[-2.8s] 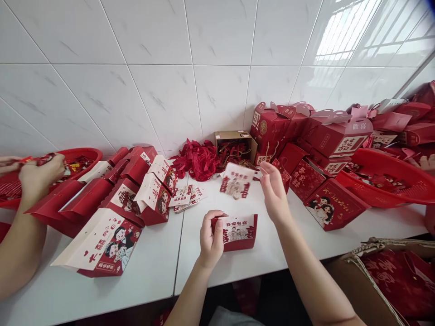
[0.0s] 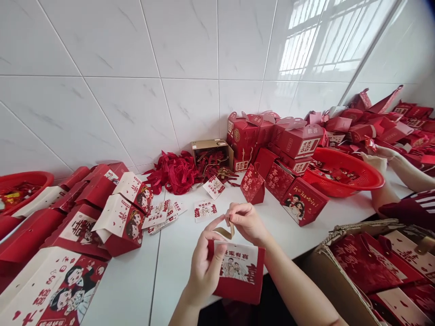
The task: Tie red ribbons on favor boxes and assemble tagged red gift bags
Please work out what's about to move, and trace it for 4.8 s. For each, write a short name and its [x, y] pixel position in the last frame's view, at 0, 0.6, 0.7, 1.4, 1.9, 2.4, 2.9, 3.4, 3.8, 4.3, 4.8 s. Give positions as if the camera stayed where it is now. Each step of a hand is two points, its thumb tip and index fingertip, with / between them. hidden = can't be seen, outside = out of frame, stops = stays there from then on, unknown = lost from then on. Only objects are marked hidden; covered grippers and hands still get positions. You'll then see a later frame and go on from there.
small plain red gift bag: [239, 276] [217, 251] [217, 252] [215, 253] [208, 267] [216, 271] [214, 281] [215, 284] [216, 267] [211, 272] [214, 282]
white printed tag card: [237, 264] [216, 241] [216, 242] [215, 244] [209, 258] [221, 258] [214, 281] [215, 285] [219, 256] [217, 258] [219, 271]
tan handle strap: [228, 230] hidden hidden hidden [193, 258] [207, 282] [208, 265] [206, 275] [208, 277] [208, 290] [208, 284]
left hand: [219, 241]/[220, 243] [205, 236]/[205, 234] [205, 237]/[205, 234] [212, 248]/[188, 238] [172, 257]/[171, 256] [202, 263]/[222, 259] [215, 255]/[223, 255] [217, 268]/[223, 264] [217, 285]/[219, 273] [217, 294]/[221, 281] [216, 295]/[223, 271]
right hand: [232, 214]/[232, 215] [218, 242]/[218, 246] [216, 237]/[214, 241] [213, 233]/[220, 233] [213, 257]/[221, 254] [222, 280]/[226, 272] [219, 278]/[226, 269] [219, 280]/[227, 270] [224, 278]/[226, 267] [223, 290]/[225, 278] [220, 291]/[230, 258]

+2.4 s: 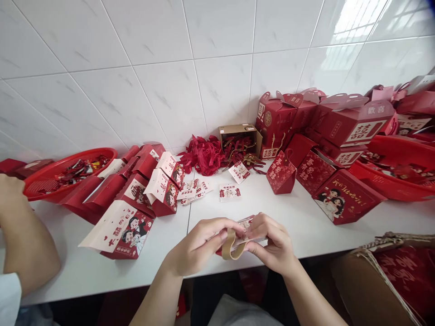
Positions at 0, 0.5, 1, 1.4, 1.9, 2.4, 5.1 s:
small plain red gift bag: [238, 240] [235, 247] [237, 250] [238, 237] [234, 240] [236, 248] outside
white printed tag card: [243, 230] [235, 247] [237, 251] [242, 229] [239, 230] [241, 241] hidden
tan handle strap: [230, 246] [231, 234] [229, 241] [231, 243] [231, 253] [230, 249] hidden
left hand: [226, 231]/[244, 231] [238, 227]/[245, 229] [240, 238]/[245, 236] [238, 251]/[241, 242] [238, 258]/[243, 248] [237, 258]/[245, 241] unknown
right hand: [244, 248]/[247, 242] [241, 246]/[248, 240] [241, 248]/[248, 242] [245, 247]/[248, 239] [243, 256]/[246, 247] [241, 257]/[252, 233] unknown

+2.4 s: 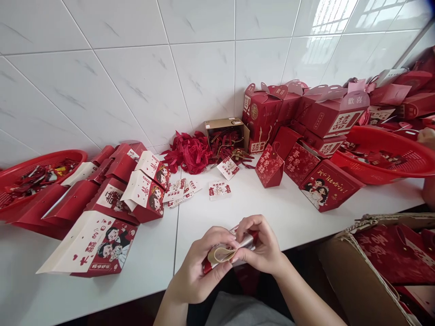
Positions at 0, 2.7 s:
small plain red gift bag: [228, 253] outside
white printed tag card: [232, 244] outside
right hand: [233, 261]/[244, 234] outside

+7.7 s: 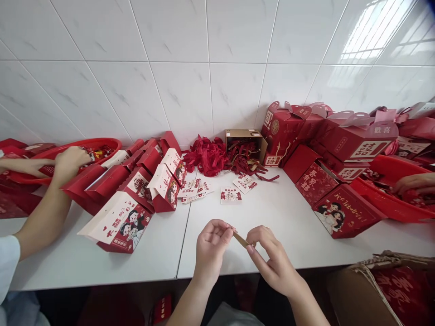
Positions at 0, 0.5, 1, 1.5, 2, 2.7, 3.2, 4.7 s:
tan handle strap: [241, 241] [244, 268] [232, 277] [227, 281] [233, 288] [247, 261] hidden [271, 253]
large red gift bag with cream flap and cartoon couple: [121, 224] [121, 224] [121, 224] [121, 224] [121, 224] [239, 255] [245, 254] [250, 263]
left hand: [233, 229]/[228, 231] [247, 276]/[243, 271] [231, 266]/[236, 261] [222, 268]/[228, 268] [111, 234]/[39, 245] [229, 248]/[231, 248] [235, 252]/[234, 250] [255, 280]/[243, 275]
right hand: [250, 248]/[249, 251] [246, 271]/[250, 269] [231, 273]/[234, 275] [220, 274]/[227, 280] [227, 265]/[232, 271] [246, 260]/[247, 262] [249, 250]/[250, 252] [267, 244]/[258, 233]

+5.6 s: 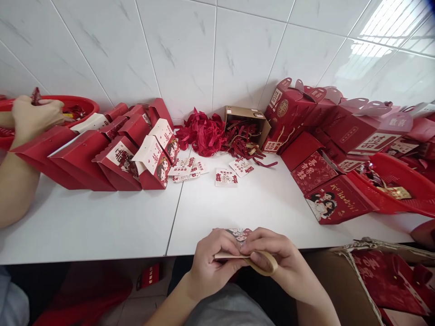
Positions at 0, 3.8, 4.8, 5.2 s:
small red favor box with cream flap: [152, 163] [148, 162] [226, 188] [226, 190]
dark red handle strap: hidden hidden [254, 186] [286, 184]
dark red handle strap: hidden hidden [261, 196] [273, 214]
left hand: [249, 262]/[240, 258] [154, 170]/[120, 159] [228, 199]/[230, 181] [258, 212]/[267, 209]
right hand: [250, 257]/[239, 256] [254, 225]/[251, 215] [262, 182]/[262, 171] [283, 175]/[287, 180]

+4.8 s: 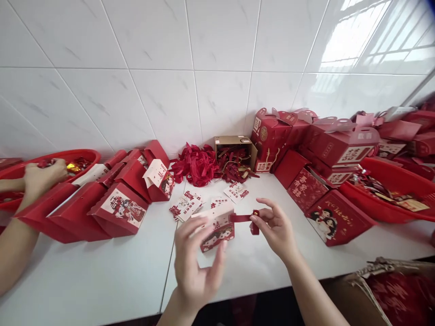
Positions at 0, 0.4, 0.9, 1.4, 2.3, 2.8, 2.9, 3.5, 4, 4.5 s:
small red favor box with cream flap: [215, 227] [215, 230] [215, 230] [215, 230] [215, 230] [217, 235] [217, 236] [218, 238] stops
dark red handle strap: [245, 218] [278, 211] [279, 290] [253, 302] [237, 269] [225, 233] [223, 233] [222, 236] [220, 238] [233, 232]
dark red handle strap: [254, 227] [270, 248] stops
left hand: [217, 240]/[212, 226] [250, 251]/[257, 246] [264, 283]/[284, 282] [245, 294]/[253, 298] [204, 238]/[183, 213] [216, 226]/[219, 224] [216, 226]/[218, 226] [214, 229]/[217, 231] [222, 239]/[213, 226] [231, 242]/[203, 231]
right hand: [252, 214]/[252, 201] [272, 202]/[279, 205] [266, 305]/[278, 293] [248, 322]/[253, 307] [236, 279]/[237, 284] [224, 235]/[222, 237] [222, 233]/[219, 234] [225, 231]/[221, 232] [220, 232]/[225, 230] [221, 231]/[227, 233]

